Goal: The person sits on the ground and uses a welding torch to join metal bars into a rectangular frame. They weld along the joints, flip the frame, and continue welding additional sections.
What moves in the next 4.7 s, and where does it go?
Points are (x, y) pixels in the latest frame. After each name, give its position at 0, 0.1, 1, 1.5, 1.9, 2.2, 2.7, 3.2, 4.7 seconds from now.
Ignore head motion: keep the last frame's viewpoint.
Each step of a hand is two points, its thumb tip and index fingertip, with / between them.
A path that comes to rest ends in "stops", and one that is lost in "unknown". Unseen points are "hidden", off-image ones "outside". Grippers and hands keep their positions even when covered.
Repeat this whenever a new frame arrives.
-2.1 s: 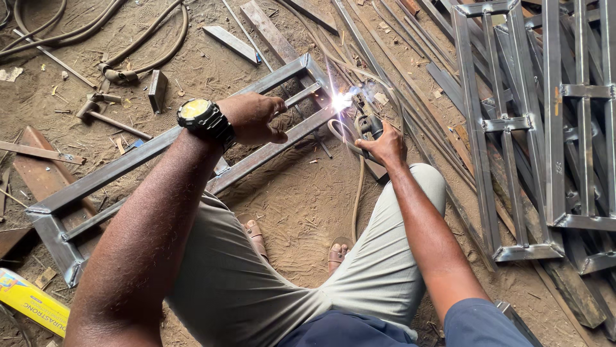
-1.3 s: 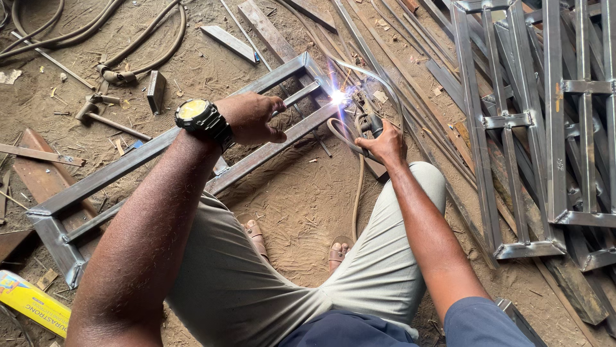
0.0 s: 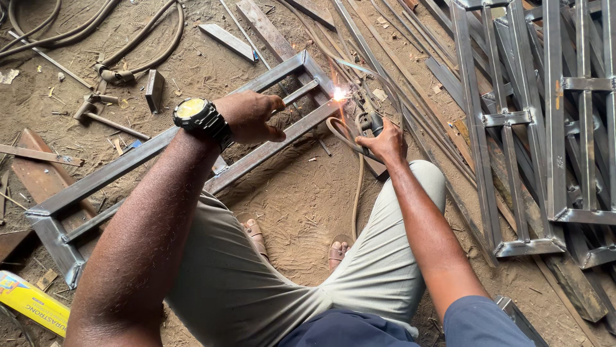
welding electrode holder with cable: (369, 118) (369, 118) (367, 118) (367, 117) (369, 117) (368, 117) (368, 118) (373, 111) (410, 151)
left hand: (282, 139)/(281, 106) (282, 139)/(281, 106) (282, 139)/(279, 107) (282, 139)/(281, 105) (284, 139)/(282, 105) (283, 140)/(281, 108) (282, 139)/(280, 107) (282, 140)/(280, 107) (189, 195)/(172, 179)
right hand: (356, 140)/(386, 116) (356, 140)/(386, 116) (354, 139)/(384, 117) (354, 140)/(382, 116) (353, 137)/(386, 112) (352, 138)/(386, 113) (353, 140)/(384, 117) (359, 134)/(382, 122) (402, 162)/(419, 152)

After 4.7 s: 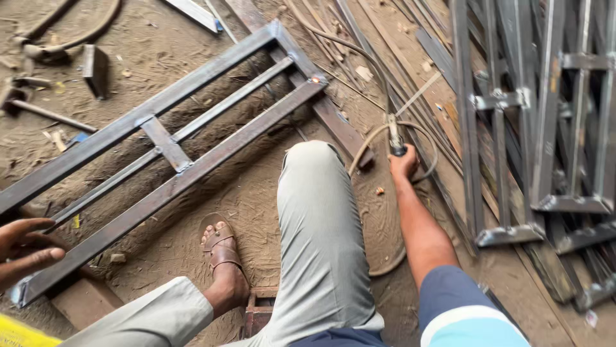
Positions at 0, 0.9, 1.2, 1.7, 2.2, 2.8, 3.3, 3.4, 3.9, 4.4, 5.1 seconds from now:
rectangular steel tube frame: (167, 145) (174, 143) (176, 143) (174, 140) (131, 109) (172, 151) (167, 147) (160, 139) (167, 143) (168, 144) (154, 142)
welding electrode holder with cable: (396, 138) (380, 130) (374, 127) (374, 127) (374, 127) (374, 127) (374, 127) (374, 127) (374, 127) (374, 127) hidden
left hand: (113, 215)/(93, 191) (125, 233)/(105, 202) (106, 223)/(99, 205) (95, 217)/(96, 211) (4, 176)/outside (104, 234)/(96, 218) (53, 198)/(36, 187) (55, 180)/(19, 164) (87, 163)/(67, 150) (88, 164)/(67, 145) (102, 179)/(53, 158)
right hand: (386, 150)/(405, 139) (267, 134)/(251, 115) (248, 129)/(241, 126) (252, 135)/(246, 123) (213, 58)/(192, 44) (255, 127)/(247, 124) (226, 67)/(211, 59) (219, 79)/(207, 74) (257, 121)/(242, 105) (257, 127)/(246, 111) (288, 121)/(282, 107)

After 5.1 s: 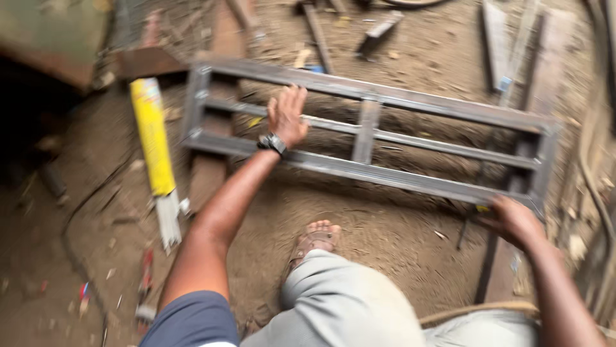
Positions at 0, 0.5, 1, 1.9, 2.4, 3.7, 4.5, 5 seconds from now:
welding electrode holder with cable: hidden hidden hidden hidden hidden (530, 222) (555, 248) outside
bunch of thin welding rods: hidden hidden hidden (142, 227) (123, 290) (185, 257) (212, 160) (414, 111)
left hand: (310, 120)/(305, 80) (175, 185)/(154, 178) (155, 220)/(145, 219) (136, 250)/(133, 241) (167, 290)/(162, 292) (203, 290)/(201, 291) (236, 195)/(241, 187) (368, 111)/(364, 102)
right hand: (475, 219)/(482, 201) (495, 237)/(510, 248) (503, 224)/(515, 233) (488, 244)/(500, 250) (484, 238)/(496, 242) (513, 239)/(524, 237) (534, 260)/(574, 260) outside

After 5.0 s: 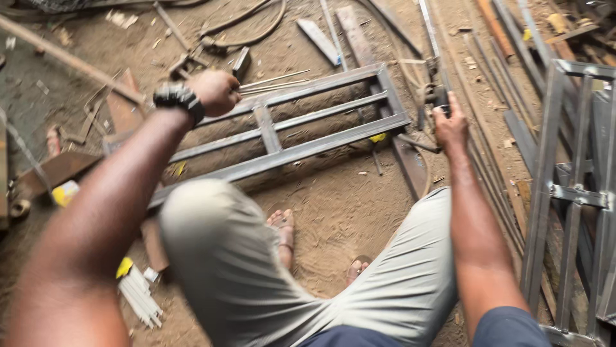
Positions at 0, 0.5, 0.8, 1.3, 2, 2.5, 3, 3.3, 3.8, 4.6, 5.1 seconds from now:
welding electrode holder with cable: (438, 93) (434, 97) (436, 97) (423, 92) (413, 81) (411, 80) (411, 81) (409, 82) (410, 82) (411, 79) (410, 85)
bunch of thin welding rods: (265, 85) (300, 82) (306, 88) (310, 95) (308, 92) (307, 93) (307, 92) stops
left hand: (237, 97)/(234, 95) (303, 80)/(297, 82) (313, 85)/(304, 89) (308, 93)/(299, 94) (305, 104)/(298, 97) (309, 103)/(303, 99) (310, 105)/(305, 98) (307, 107)/(302, 99) (308, 106)/(302, 99) (305, 104)/(304, 96) (300, 106)/(296, 96)
right hand: (434, 108)/(452, 87) (430, 106)/(445, 87) (425, 102)/(444, 93) (398, 108)/(442, 84) (384, 95)/(428, 62) (383, 94)/(427, 65) (384, 94)/(427, 64) (382, 97)/(423, 69) (383, 96)/(424, 68) (386, 97)/(425, 67) (391, 107)/(425, 78)

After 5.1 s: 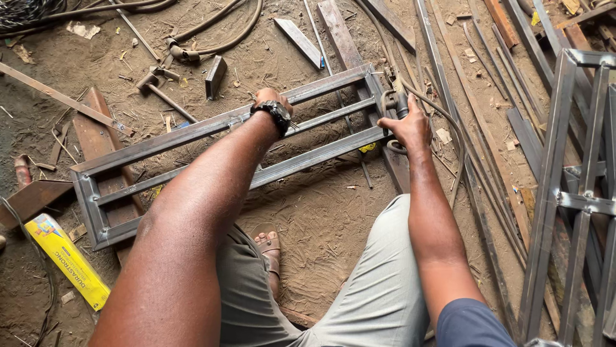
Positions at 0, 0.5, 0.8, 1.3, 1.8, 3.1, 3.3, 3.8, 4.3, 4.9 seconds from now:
bunch of thin welding rods: (276, 112) (269, 108) (314, 145) (329, 139) (328, 146) (258, 112) (264, 118) (270, 117) (277, 113) (279, 111)
left hand: (274, 128)/(270, 116) (279, 114)/(266, 113) (298, 147)/(290, 145) (317, 154)/(316, 146) (313, 156)/(315, 147) (263, 115)/(251, 115) (272, 121)/(264, 119) (271, 128)/(262, 120) (279, 125)/(272, 116) (283, 127)/(274, 118)
right hand: (378, 121)/(416, 88) (376, 122)/(413, 88) (377, 122)/(415, 91) (379, 123)/(419, 94) (379, 126)/(416, 93) (374, 116)/(418, 79) (370, 117)/(413, 81) (370, 117)/(412, 83) (368, 114)/(412, 77) (367, 111)/(412, 75)

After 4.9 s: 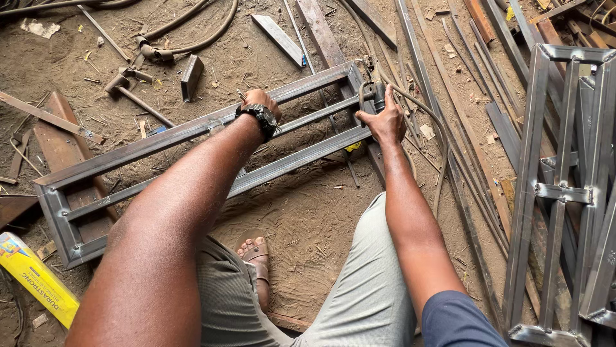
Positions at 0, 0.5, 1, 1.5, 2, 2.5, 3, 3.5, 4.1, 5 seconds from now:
welding electrode holder with cable: (377, 91) (377, 90) (391, 107) (384, 90) (381, 90) (368, 92) (377, 90) stops
right hand: (350, 109)/(394, 72) (351, 110)/(393, 72) (377, 103)/(391, 93) (357, 105)/(402, 77) (353, 107)/(399, 74) (349, 115)/(384, 72) (350, 106)/(395, 71) (352, 108)/(393, 74) (353, 106)/(395, 76) (353, 111)/(397, 74)

